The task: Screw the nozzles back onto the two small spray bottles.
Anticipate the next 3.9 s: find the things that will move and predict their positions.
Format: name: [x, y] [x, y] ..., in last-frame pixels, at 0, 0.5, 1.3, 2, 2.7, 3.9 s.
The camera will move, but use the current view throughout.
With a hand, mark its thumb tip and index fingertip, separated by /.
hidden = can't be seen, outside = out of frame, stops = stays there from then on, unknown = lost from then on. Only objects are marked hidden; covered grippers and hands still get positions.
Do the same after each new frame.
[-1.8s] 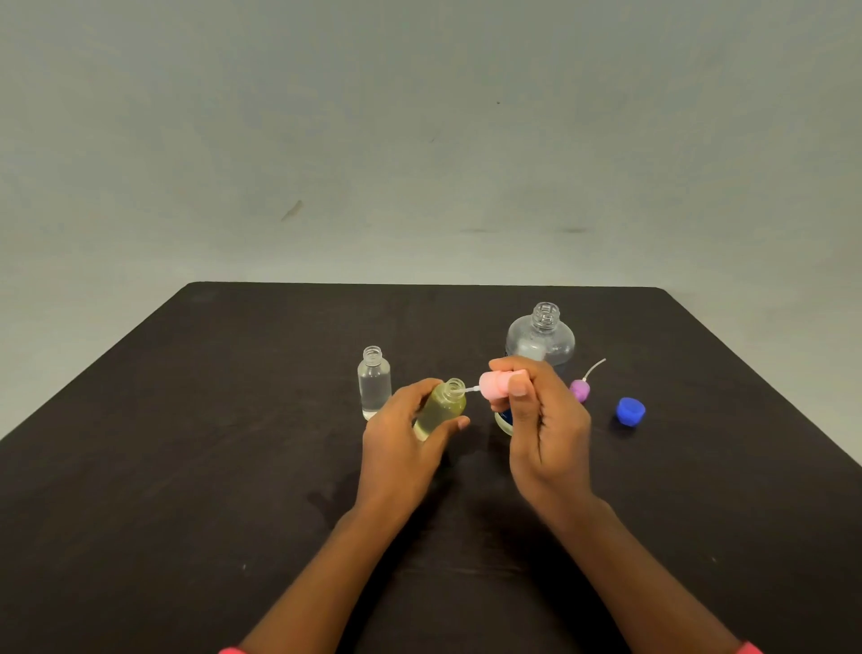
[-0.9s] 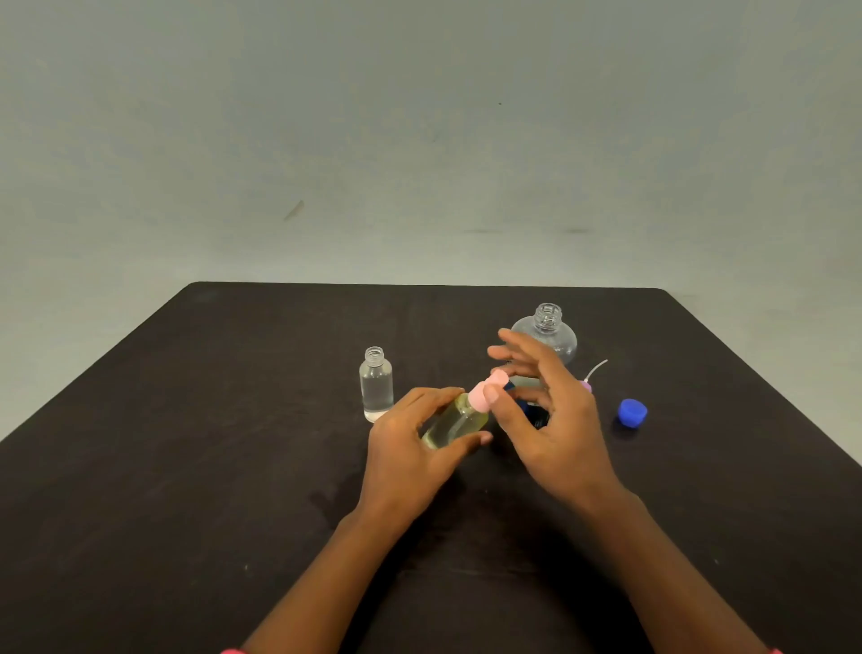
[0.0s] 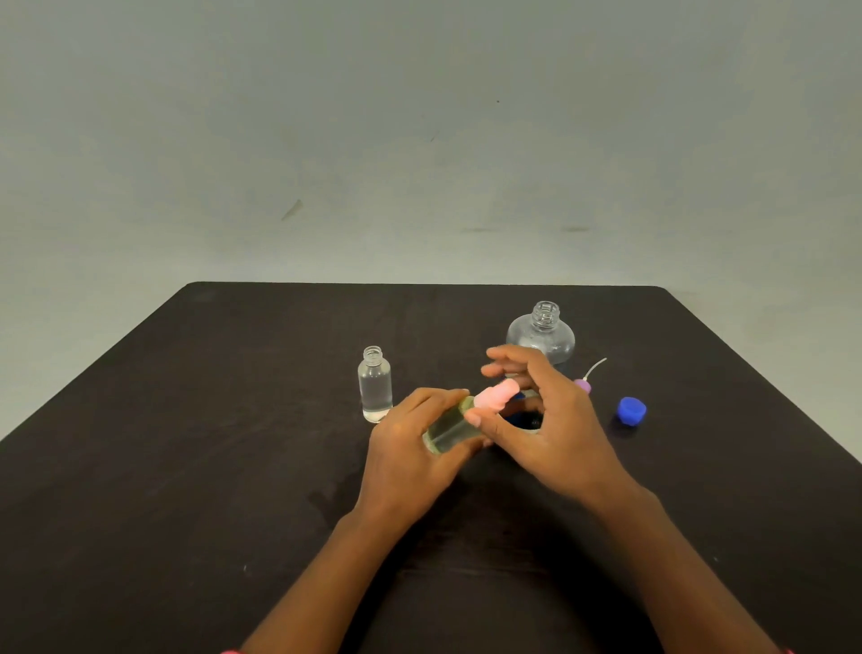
pink spray nozzle: [496, 396] [484, 390] [483, 390] [480, 400] [476, 396] [481, 401]
left hand: [492, 433]/[472, 390] [484, 426]/[464, 385] [484, 425]/[461, 386] [474, 432]/[468, 384] [465, 422]/[463, 376] [465, 422]/[466, 379]
right hand: [467, 415]/[484, 354] [474, 406]/[470, 366] [478, 396]/[473, 358] [472, 406]/[461, 380] [472, 411]/[468, 373] [465, 410]/[469, 392]

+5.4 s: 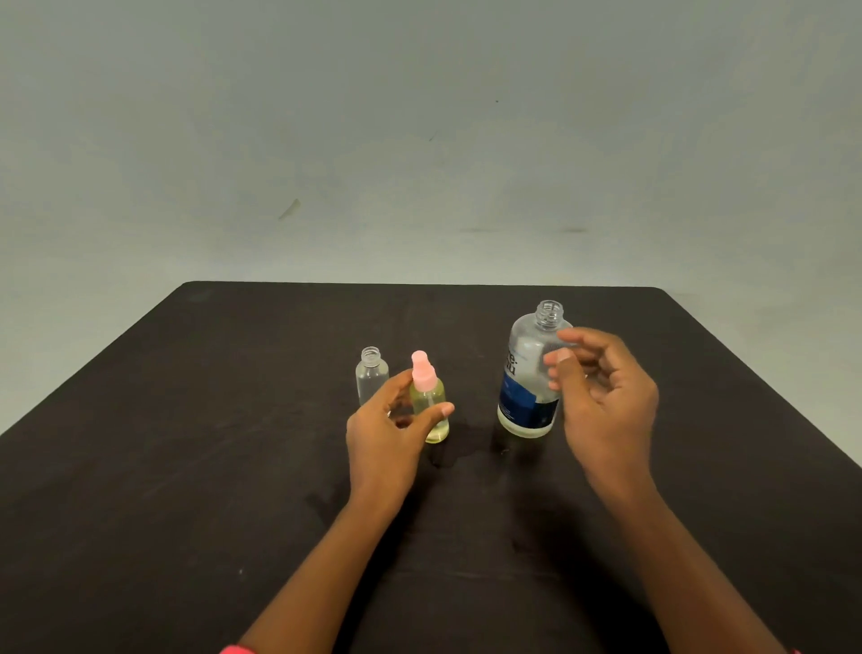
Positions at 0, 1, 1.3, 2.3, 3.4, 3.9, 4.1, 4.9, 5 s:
small yellowish spray bottle: [430, 409] [438, 384] [442, 378] stops
pink spray nozzle: [423, 371] [438, 351] stops
small clear spray bottle: [372, 379] [372, 379] [373, 378] [376, 376] [430, 396] [449, 413] stops
purple spray nozzle: hidden [570, 401] [575, 387] [539, 354] [493, 375] [485, 386] [481, 385] [491, 390] [484, 389]
left hand: [449, 407]/[421, 370] [461, 395]/[417, 348] [433, 367]/[409, 344] [391, 377]/[374, 349] [447, 405]/[437, 364] [472, 420]/[463, 374] [471, 417]/[460, 372] [480, 428]/[471, 382] [478, 424]/[467, 379]
right hand: [562, 352]/[560, 333] [574, 418]/[563, 415] [579, 393]/[568, 372] [541, 365]/[544, 331] [493, 385]/[493, 347] [467, 397]/[483, 377] [474, 395]/[497, 330] [470, 398]/[480, 359] [471, 407]/[465, 360]

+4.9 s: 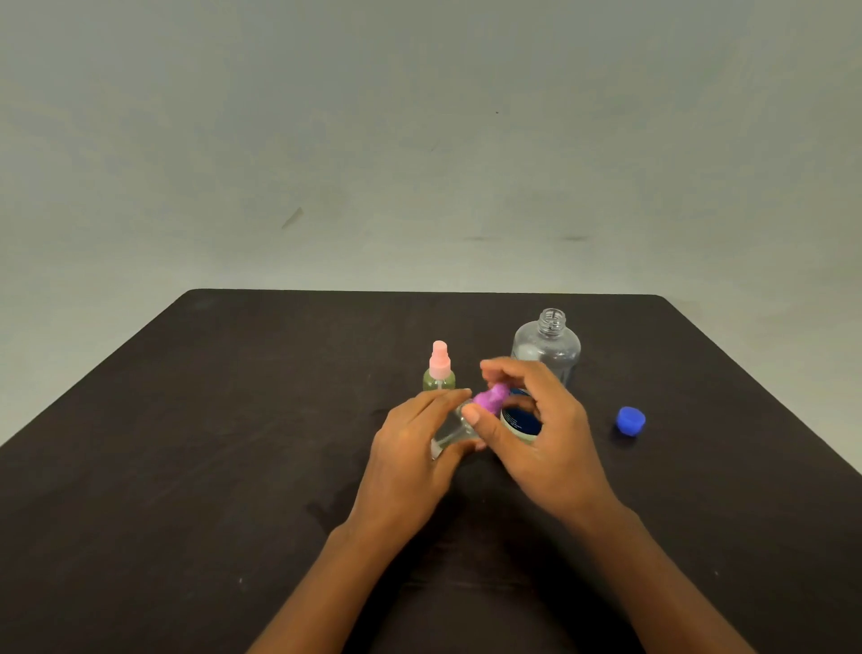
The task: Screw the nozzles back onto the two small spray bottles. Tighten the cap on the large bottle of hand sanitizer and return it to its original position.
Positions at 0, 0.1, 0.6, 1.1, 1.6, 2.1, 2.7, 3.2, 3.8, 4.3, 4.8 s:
small clear spray bottle: [453, 429] [450, 425] [448, 425] [378, 393] [349, 397] [350, 405] stops
purple spray nozzle: [490, 399] [483, 398] [483, 398] [397, 358] [346, 361] stops
blue bottle cap: [630, 421] [630, 421] [630, 421] [624, 417] [620, 415] [625, 336] [555, 311] stops
left hand: [480, 438]/[471, 390] [478, 434]/[467, 388] [473, 433]/[463, 388] [406, 395]/[388, 360] [371, 389]/[341, 368] [506, 371]/[476, 312] [560, 365]/[535, 314] [562, 367]/[537, 317] stops
right hand: [469, 408]/[480, 369] [471, 416]/[465, 369] [468, 414]/[470, 381] [548, 363]/[574, 325] [611, 421]/[610, 394] [621, 334]/[626, 312] [537, 319]/[544, 291] [539, 320]/[546, 301] [528, 305]/[568, 291] [521, 298]/[569, 289] [525, 311]/[569, 295]

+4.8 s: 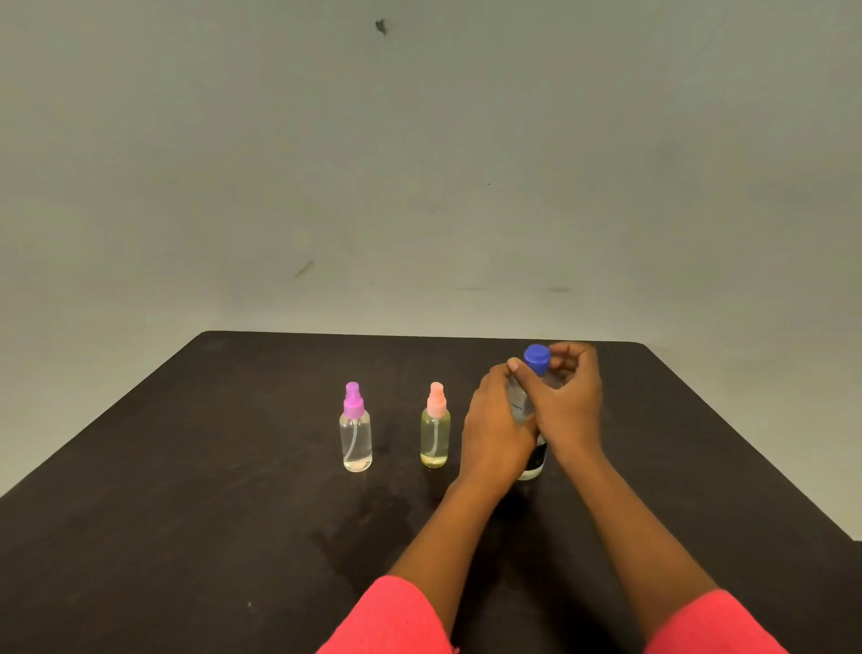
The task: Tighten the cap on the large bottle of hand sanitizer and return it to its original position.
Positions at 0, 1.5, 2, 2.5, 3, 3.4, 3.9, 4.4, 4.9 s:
small yellowish spray bottle: [434, 438] [434, 438] [408, 424] [421, 358] [420, 331] stops
pink spray nozzle: [436, 399] [436, 399] [408, 391] [422, 334] [422, 310] [422, 301] stops
small clear spray bottle: [356, 441] [356, 441] [380, 423] [400, 356] [402, 328] stops
purple spray nozzle: [353, 401] [353, 401] [379, 389] [401, 331] [403, 306] [403, 297] stops
left hand: [540, 406]/[522, 367] [367, 445]/[306, 391] [388, 434]/[377, 406] [405, 365]/[398, 345] [406, 337]/[400, 322] [405, 323]/[401, 317] [405, 323]/[402, 325] [404, 356]/[388, 339] [514, 440]/[490, 381]
right hand: [512, 357]/[550, 343] [423, 446]/[464, 394] [397, 434]/[412, 410] [413, 372]/[428, 351] [419, 346]/[430, 329] [423, 337]/[428, 330] [427, 332]/[428, 335] [426, 339]/[450, 341] [604, 433]/[582, 398]

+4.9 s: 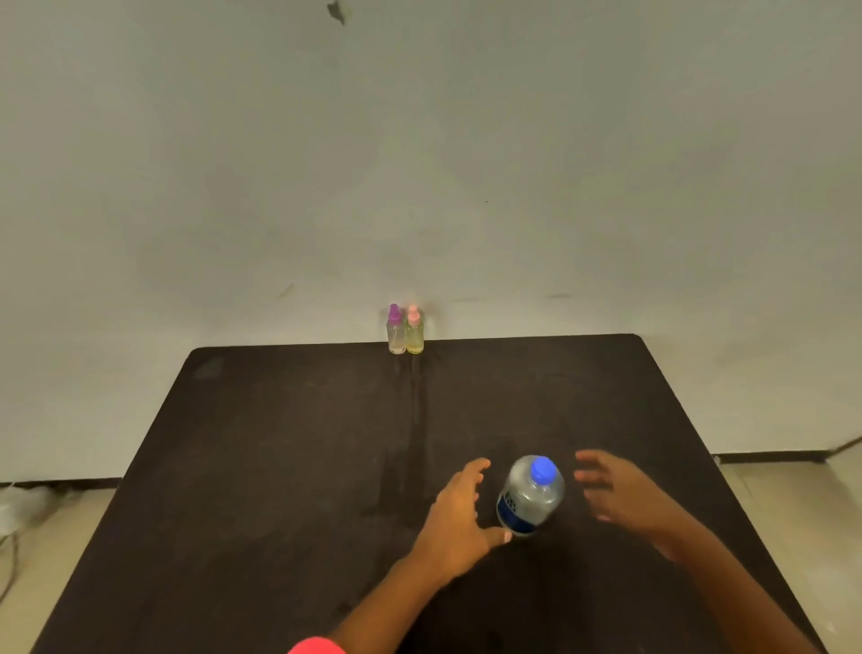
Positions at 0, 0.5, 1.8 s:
blue bottle cap: [541, 471] [517, 430] [470, 295]
large sanitizer bottle with blue label: [528, 498] [509, 457] [469, 327]
left hand: [509, 536]/[487, 457] [514, 470]/[500, 420] [466, 334]/[455, 318]
right hand: [590, 511]/[573, 466] [504, 488]/[511, 437] [466, 341]/[479, 315]

